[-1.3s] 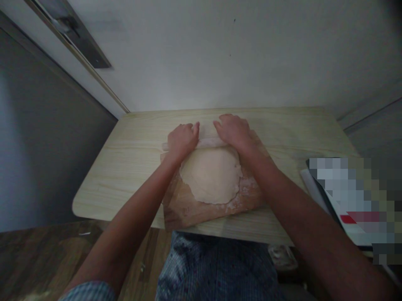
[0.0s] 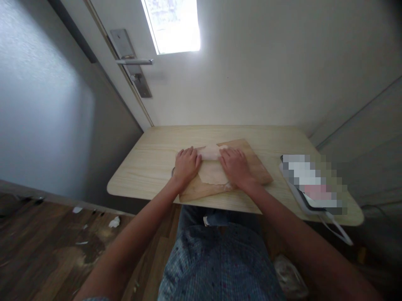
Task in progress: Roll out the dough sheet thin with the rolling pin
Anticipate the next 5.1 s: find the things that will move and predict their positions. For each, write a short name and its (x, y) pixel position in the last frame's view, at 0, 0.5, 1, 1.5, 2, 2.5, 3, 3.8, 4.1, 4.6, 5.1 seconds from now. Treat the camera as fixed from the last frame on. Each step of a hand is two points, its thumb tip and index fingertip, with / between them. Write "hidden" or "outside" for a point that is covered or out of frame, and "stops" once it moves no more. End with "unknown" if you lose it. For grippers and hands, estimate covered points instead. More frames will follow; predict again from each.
wooden rolling pin: (211, 155) (212, 161) (214, 163) (214, 163) (216, 165) (217, 166) (218, 168) (217, 171) (217, 173) (219, 176) (220, 178)
left hand: (200, 153)/(197, 153) (192, 169)/(192, 164) (205, 164)/(195, 164) (200, 170)/(209, 162) (203, 170)/(214, 163) (204, 171)/(214, 166) (204, 171)/(214, 168) (211, 181)/(211, 165) (213, 188)/(210, 168) (216, 197)/(211, 173) (218, 203)/(212, 175)
right hand: (220, 155)/(219, 151) (236, 164)/(232, 161) (229, 165)/(222, 158) (230, 170)/(218, 160) (231, 172)/(217, 162) (230, 172)/(218, 164) (230, 175)/(219, 165) (229, 184)/(222, 169) (229, 188)/(220, 173) (229, 194)/(221, 174) (231, 199)/(221, 184)

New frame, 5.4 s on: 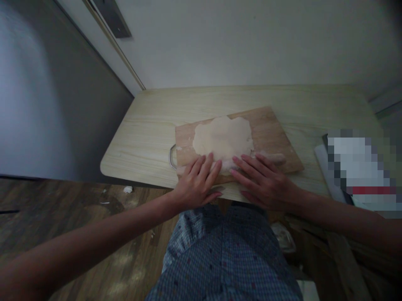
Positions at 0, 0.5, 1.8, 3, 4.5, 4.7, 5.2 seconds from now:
wooden rolling pin: (229, 165) (229, 169) (230, 137) (226, 129) (223, 124) (222, 138) (220, 124)
left hand: (223, 196)/(219, 162) (224, 203)/(221, 170) (219, 142)/(215, 136) (221, 122)/(211, 125) (220, 108)/(214, 114) (219, 139)/(211, 132) (217, 116)/(215, 113)
right hand: (242, 190)/(229, 174) (244, 196)/(231, 183) (246, 135)/(243, 120) (234, 112)/(234, 107) (229, 111)/(231, 112) (227, 145)/(228, 131) (222, 114)/(222, 112)

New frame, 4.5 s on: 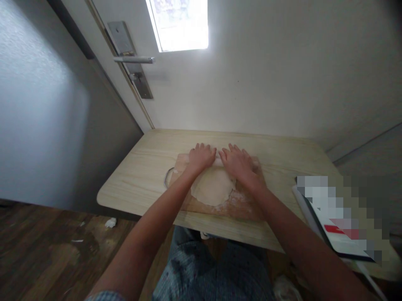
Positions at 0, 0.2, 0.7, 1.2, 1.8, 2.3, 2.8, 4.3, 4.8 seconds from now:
wooden rolling pin: (217, 162) (217, 174) (215, 162) (217, 176) (215, 161) (217, 187) (215, 162) (215, 190) (214, 167)
left hand: (215, 150)/(210, 153) (213, 175)/(208, 169) (213, 156)/(211, 152) (213, 172)/(207, 164) (211, 154)/(208, 156) (214, 194)/(208, 181) (212, 155)/(210, 157) (209, 200)/(202, 189) (209, 157)/(205, 158)
right hand: (222, 153)/(224, 153) (220, 181)/(221, 169) (216, 155)/(217, 152) (217, 179)/(219, 172) (214, 153)/(216, 152) (222, 201)/(220, 185) (214, 154)/(216, 151) (214, 205)/(216, 187) (214, 159)/(217, 161)

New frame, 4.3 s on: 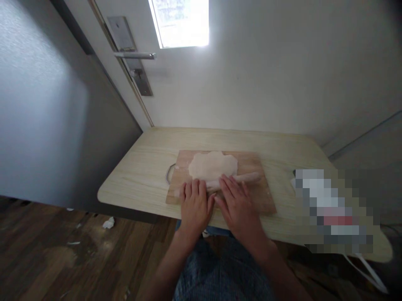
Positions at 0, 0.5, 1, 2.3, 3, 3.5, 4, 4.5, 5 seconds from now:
wooden rolling pin: (217, 184) (215, 163) (215, 178) (212, 169) (217, 183) (217, 164) (217, 189) (215, 161) (216, 189)
left hand: (211, 194)/(204, 184) (209, 153)/(205, 154) (208, 188)/(203, 177) (209, 173)/(204, 171) (213, 188)/(208, 181) (209, 151)/(204, 152) (207, 190)/(202, 177) (207, 149)/(203, 144) (205, 192)/(202, 176)
right hand: (216, 198)/(218, 181) (215, 154)/(217, 157) (211, 190)/(213, 178) (213, 172)/(214, 169) (218, 188)/(218, 177) (219, 149)/(222, 142) (225, 198)/(221, 182) (217, 149)/(221, 144) (221, 200)/(218, 184)

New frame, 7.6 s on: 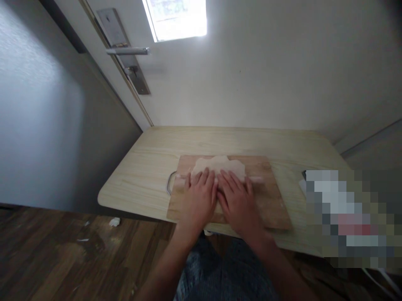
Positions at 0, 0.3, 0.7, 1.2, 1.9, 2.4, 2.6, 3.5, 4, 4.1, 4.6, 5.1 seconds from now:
wooden rolling pin: (217, 181) (217, 178) (216, 166) (218, 182) (219, 178) (219, 177) (217, 171) (218, 167) (220, 189) (219, 188) (220, 163) (219, 183)
left hand: (216, 184)/(216, 174) (214, 178)/(215, 172) (211, 155)/(208, 159) (219, 190)/(214, 184) (221, 183)/(218, 179) (217, 173)/(214, 163) (213, 162)/(212, 158) (214, 153)/(211, 152) (218, 194)/(216, 178) (218, 193)/(215, 178) (216, 154)/(213, 156) (219, 186)/(215, 173)
right hand: (219, 191)/(216, 177) (220, 182)/(214, 172) (216, 154)/(216, 158) (223, 192)/(218, 182) (224, 177)/(221, 172) (222, 172)/(223, 175) (219, 162)/(222, 167) (219, 154)/(220, 148) (229, 198)/(223, 184) (228, 198)/(222, 184) (221, 154)/(222, 146) (223, 188)/(219, 175)

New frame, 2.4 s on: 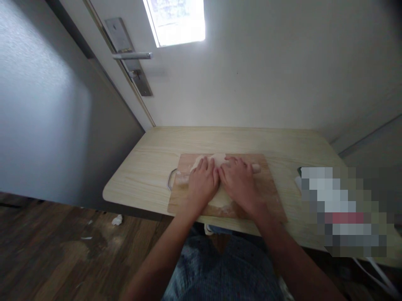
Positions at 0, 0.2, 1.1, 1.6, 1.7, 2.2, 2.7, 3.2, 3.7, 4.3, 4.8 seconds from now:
wooden rolling pin: (217, 173) (215, 167) (216, 165) (218, 184) (217, 184) (219, 161) (217, 179) (216, 161) (218, 177) (214, 166) (214, 162)
left hand: (215, 169)/(212, 160) (212, 159)/(211, 156) (212, 151)/(210, 150) (216, 189)/(214, 174) (216, 188)/(214, 174) (215, 151)/(212, 154) (217, 182)/(214, 169) (213, 149)/(210, 150) (216, 181)/(216, 169) (212, 158)/(210, 161) (210, 153)/(207, 156)
right hand: (220, 169)/(221, 171) (217, 159)/(220, 165) (218, 152)/(218, 147) (226, 192)/(221, 180) (225, 192)/(220, 180) (219, 152)/(221, 144) (221, 183)/(218, 171) (220, 149)/(221, 153) (220, 189)/(219, 172) (216, 161)/(215, 159) (217, 158)/(216, 156)

